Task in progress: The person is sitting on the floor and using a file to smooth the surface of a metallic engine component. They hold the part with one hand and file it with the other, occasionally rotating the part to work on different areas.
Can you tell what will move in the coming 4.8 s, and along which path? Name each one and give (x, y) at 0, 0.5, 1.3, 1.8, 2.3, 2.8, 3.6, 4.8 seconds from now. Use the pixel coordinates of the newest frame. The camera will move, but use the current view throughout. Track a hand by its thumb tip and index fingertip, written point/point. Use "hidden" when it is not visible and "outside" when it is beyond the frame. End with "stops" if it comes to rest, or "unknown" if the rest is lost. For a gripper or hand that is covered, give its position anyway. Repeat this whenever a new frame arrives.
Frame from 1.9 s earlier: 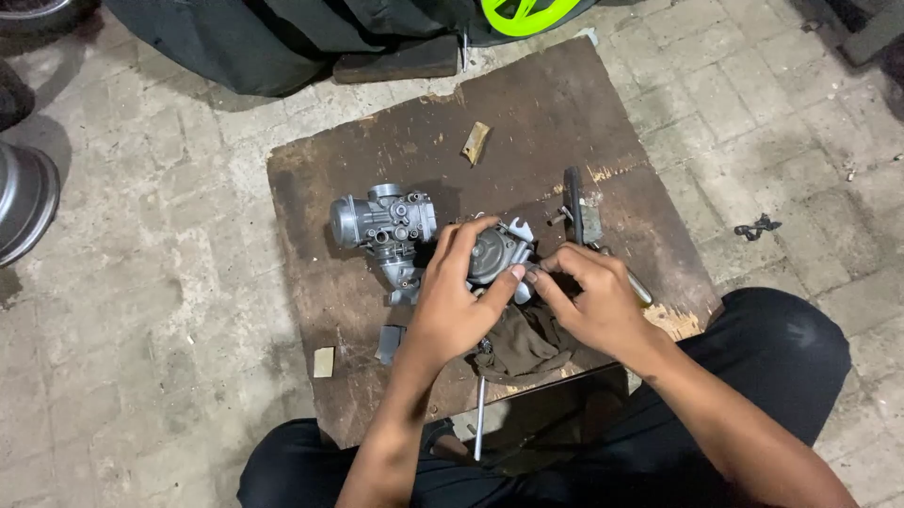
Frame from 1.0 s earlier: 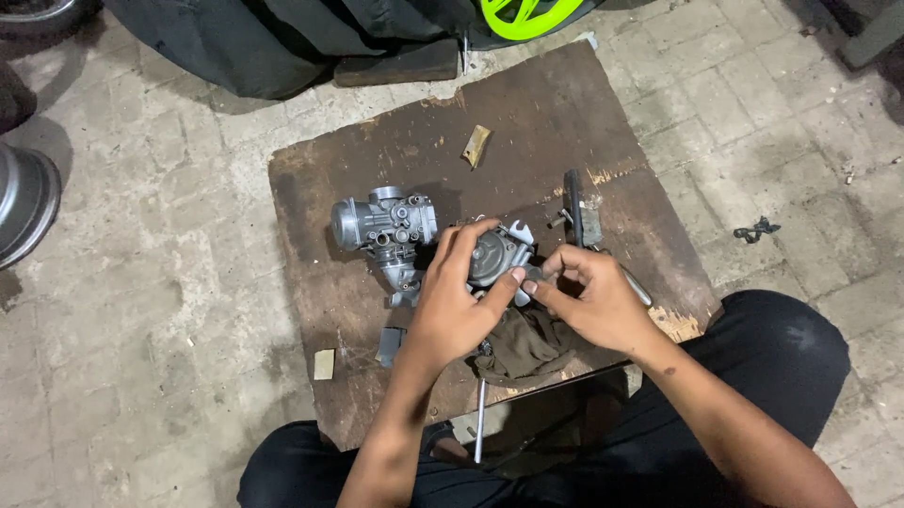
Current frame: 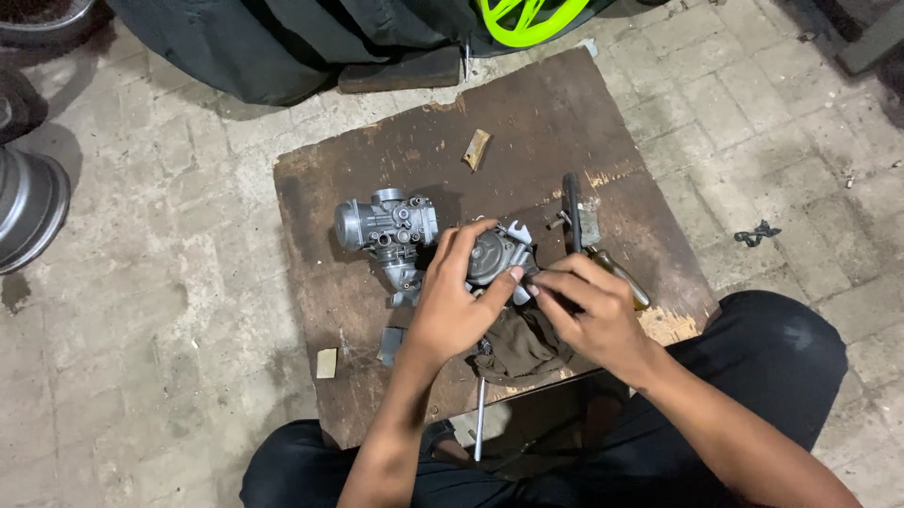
silver carburetor with round cap and forked bracket: (494, 261) (495, 259) (497, 262) (503, 272) (512, 281) (510, 287) (516, 271) (501, 240)
small folded piece of dark sandpaper: (531, 281) (525, 297) (531, 297) (538, 306) (542, 317) (542, 317) (568, 288) hidden
left hand: (517, 274)/(497, 225) (516, 274)/(497, 222) (516, 279)/(501, 228) (521, 289)/(503, 234) (535, 280)/(498, 249) (528, 286)/(501, 235) (525, 257)/(504, 245) (524, 231)/(500, 214)
right hand: (539, 287)/(532, 287) (531, 305)/(528, 308) (540, 293)/(537, 295) (544, 309)/(540, 312) (541, 320)/(546, 314) (548, 325)/(544, 320) (578, 294)/(576, 296) (542, 319)/(542, 281)

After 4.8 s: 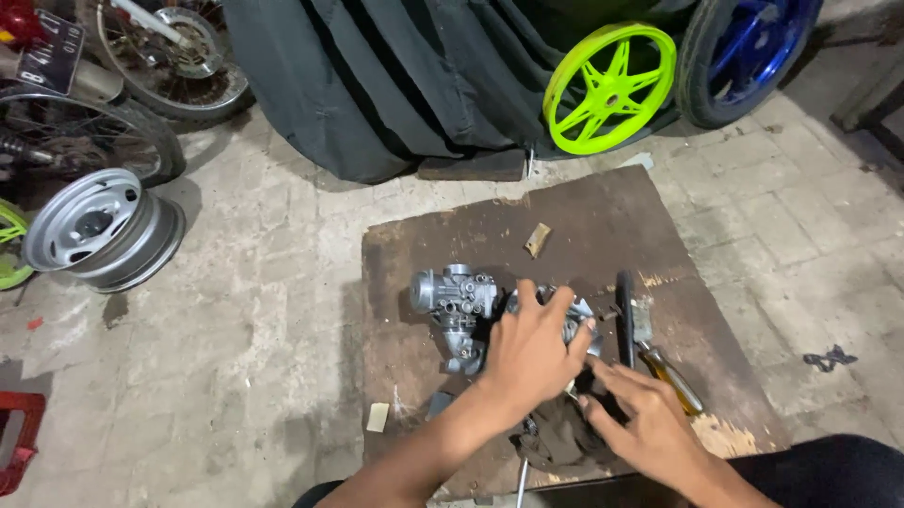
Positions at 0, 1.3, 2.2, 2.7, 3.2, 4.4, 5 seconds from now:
left hand: (581, 323)/(560, 305) (589, 312)/(566, 287) (587, 303)/(559, 287) (588, 304)/(558, 284) (585, 303)/(556, 285) (587, 304)/(555, 284) (586, 316)/(553, 296)
right hand: (590, 410)/(592, 372) (601, 401)/(595, 349) (608, 415)/(602, 348) (603, 417)/(607, 345) (600, 404)/(608, 335) (590, 403)/(612, 350) (605, 355)/(604, 344)

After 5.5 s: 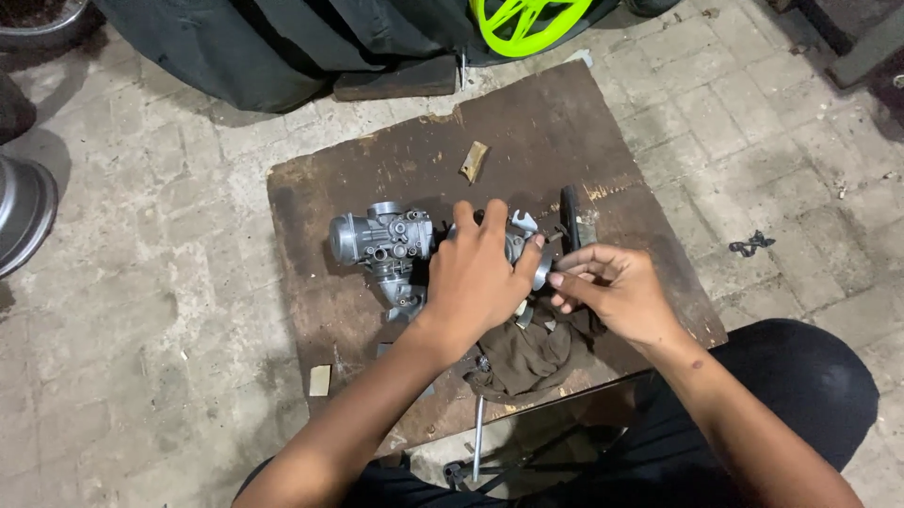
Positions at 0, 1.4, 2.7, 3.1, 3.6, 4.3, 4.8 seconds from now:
left hand: (528, 242)/(495, 224) (530, 242)/(507, 236) stops
right hand: (559, 280)/(559, 268) (557, 277)/(562, 263) (547, 272)/(556, 254) (556, 268)/(553, 255) (556, 258)/(564, 266) stops

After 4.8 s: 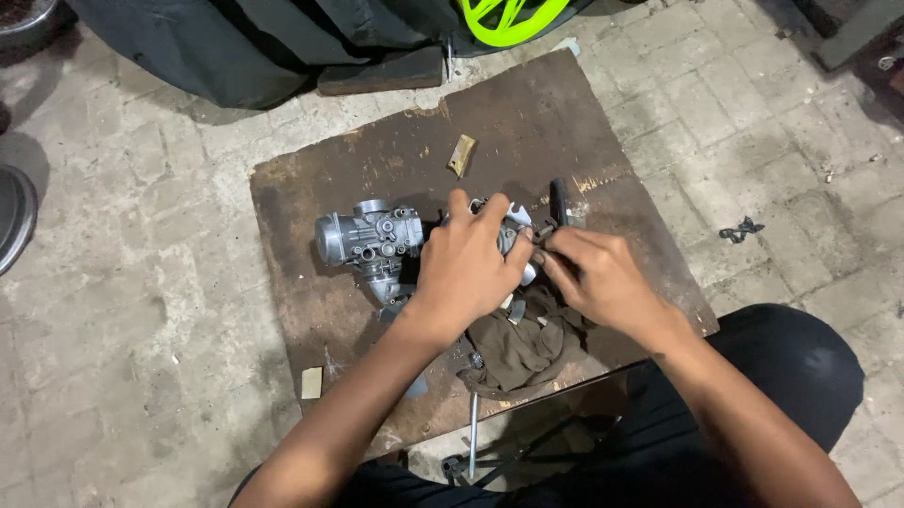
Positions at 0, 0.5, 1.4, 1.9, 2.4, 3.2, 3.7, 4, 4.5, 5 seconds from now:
silver carburetor with round cap and forked bracket: (503, 244) (504, 245) (501, 244) (501, 243) (500, 244) (491, 262) stops
small folded piece of dark sandpaper: (540, 246) (539, 246) (538, 250) (536, 247) (538, 248) (529, 277) (544, 289) (527, 298) stops
left hand: (521, 237)/(498, 224) (518, 239)/(500, 224) (519, 238)/(497, 224) (519, 239)/(497, 225) (516, 239)/(497, 224) (513, 256)/(492, 240) (508, 281)/(485, 256) (505, 281)/(485, 248) (509, 273)/(490, 242) (510, 266)/(487, 241)
right hand: (543, 251)/(551, 262) (540, 247)/(561, 268) (542, 252)/(548, 261) (538, 252)/(547, 263) (543, 252)/(544, 262) (531, 290)/(542, 302) (545, 300)/(548, 290) (535, 306)/(530, 302) (524, 310)/(522, 304) (536, 320)/(526, 297)

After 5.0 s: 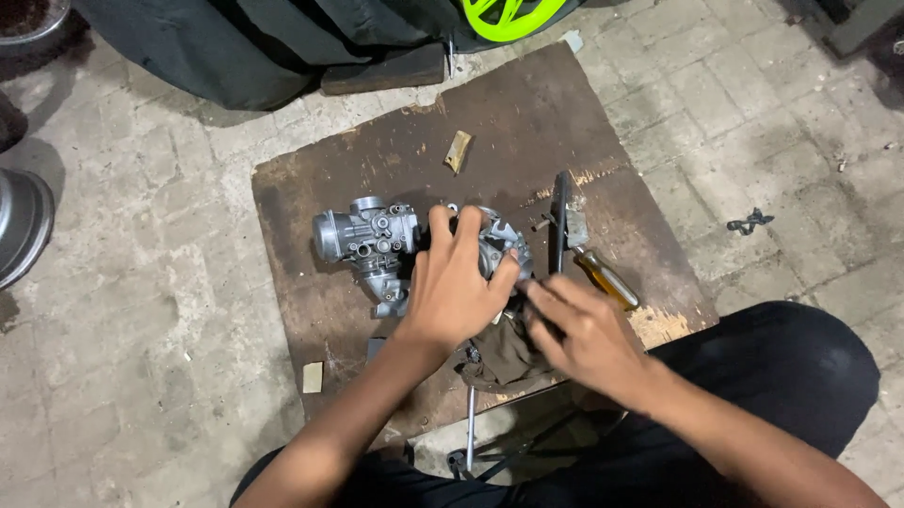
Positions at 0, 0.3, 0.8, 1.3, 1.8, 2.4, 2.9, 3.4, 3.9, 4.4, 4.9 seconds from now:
small folded piece of dark sandpaper: (523, 288) (527, 285) (536, 273) (535, 277) (522, 284) (520, 289) (522, 289) (523, 284) (527, 280) stops
left hand: (506, 256)/(485, 232) (509, 253)/(486, 232) (514, 240)/(484, 224) stops
right hand: (533, 310)/(524, 288) (534, 304)/(528, 284) (542, 275)/(533, 275) (539, 280)/(532, 281) (528, 286)/(521, 288) (524, 298)/(522, 292) (524, 296)/(527, 287) (528, 289)/(525, 287) (535, 283)/(533, 282) stops

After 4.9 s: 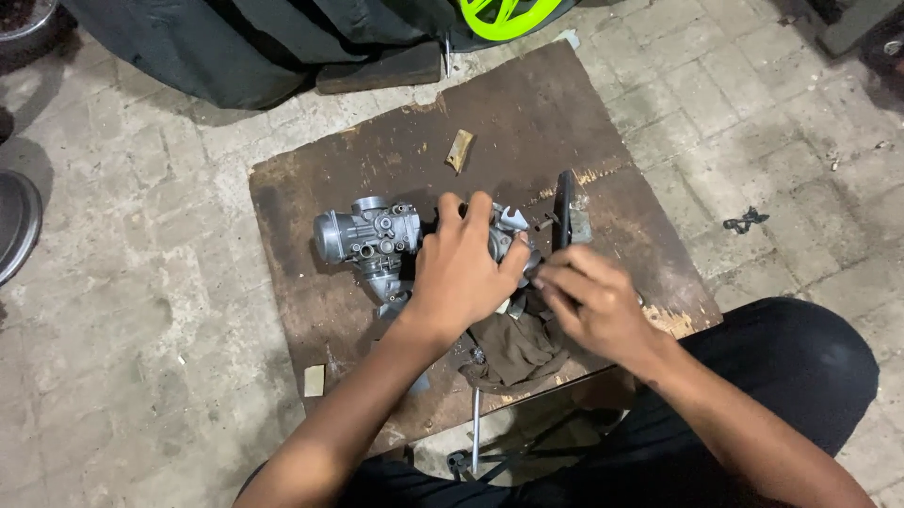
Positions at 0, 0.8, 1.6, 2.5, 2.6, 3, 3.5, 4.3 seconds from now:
silver carburetor with round cap and forked bracket: (496, 246) (494, 242) (496, 254) (504, 263) (499, 265) (486, 264) (493, 253) (495, 247)
small folded piece of dark sandpaper: (534, 275) (531, 276) (554, 264) (528, 310) (524, 315) (513, 316) (534, 281) (536, 289)
left hand: (515, 239)/(486, 226) (517, 245)/(492, 216) (509, 277)/(483, 248) (522, 282)/(491, 228) (516, 287)/(509, 240) (495, 292)/(502, 254) (498, 278)/(477, 269) (519, 252)/(517, 214)
right hand: (542, 280)/(539, 275) (538, 280)/(529, 278) (566, 272)/(559, 269) (531, 311)/(526, 315) (528, 313)/(527, 322) (517, 314)/(518, 319) (542, 275)/(537, 279) (537, 290)/(532, 288)

